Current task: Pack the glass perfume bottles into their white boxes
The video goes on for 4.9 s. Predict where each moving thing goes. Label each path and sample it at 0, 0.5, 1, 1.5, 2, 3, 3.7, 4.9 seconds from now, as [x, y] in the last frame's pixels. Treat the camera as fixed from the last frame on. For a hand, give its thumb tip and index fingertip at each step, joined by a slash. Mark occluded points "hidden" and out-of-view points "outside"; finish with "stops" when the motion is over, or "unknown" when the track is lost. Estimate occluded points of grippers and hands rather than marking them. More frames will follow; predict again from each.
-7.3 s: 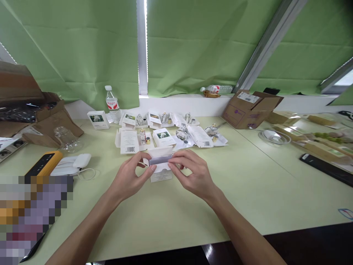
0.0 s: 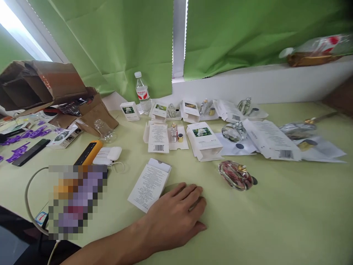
round pinkish glass perfume bottle: [235, 175] [235, 175] [235, 175] [235, 174] [198, 180] [194, 177] stops
gold bottle cap with dark top: [253, 181] [253, 181] [253, 181] [253, 181] [253, 181] hidden [222, 181] [241, 175]
left hand: [208, 229]/[206, 204] [204, 231]/[207, 209] [203, 235]/[207, 216] [192, 207]/[191, 197] [188, 192]/[190, 173] [189, 185]/[190, 174] [189, 185]/[191, 176] [190, 186]/[190, 174]

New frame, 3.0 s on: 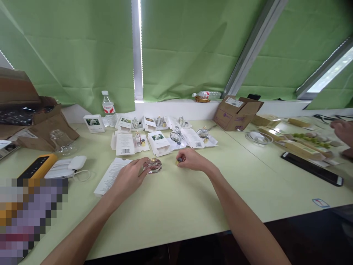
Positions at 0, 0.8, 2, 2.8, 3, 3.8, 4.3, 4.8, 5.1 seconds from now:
gold bottle cap with dark top: hidden [170, 163] [178, 157] [178, 156] [178, 156] hidden hidden hidden hidden
small gold spray nozzle: hidden hidden hidden [164, 164] [164, 164] [160, 158] [160, 158] [161, 154] [159, 155]

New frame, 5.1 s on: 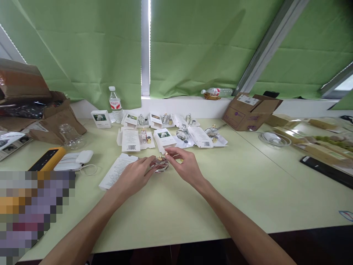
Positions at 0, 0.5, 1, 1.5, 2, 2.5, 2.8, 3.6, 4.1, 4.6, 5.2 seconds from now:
small gold spray nozzle: [166, 153] [162, 155] [161, 155] [162, 155] [161, 155] [160, 155] [161, 155] [160, 154] [159, 154] [159, 154] hidden
right hand: [168, 156]/[164, 151] [164, 158]/[161, 153] [164, 159]/[162, 155] [166, 158]/[162, 157] [166, 158]/[162, 158] [165, 159]/[162, 160] [164, 159]/[163, 161] [164, 159]/[163, 161] [163, 156]/[159, 153] [162, 157]/[159, 156] [161, 156]/[162, 159]

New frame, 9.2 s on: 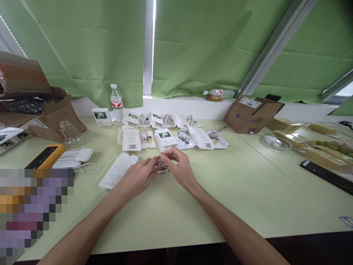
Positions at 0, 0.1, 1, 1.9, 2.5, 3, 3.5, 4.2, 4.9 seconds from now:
right hand: [163, 156]/[163, 157] [163, 155]/[162, 158] [162, 156]/[165, 161] [162, 157]/[165, 161] [162, 157]/[165, 161] [162, 158]/[165, 161] [164, 160]/[164, 161] [162, 161]/[167, 162] [160, 164]/[162, 157]

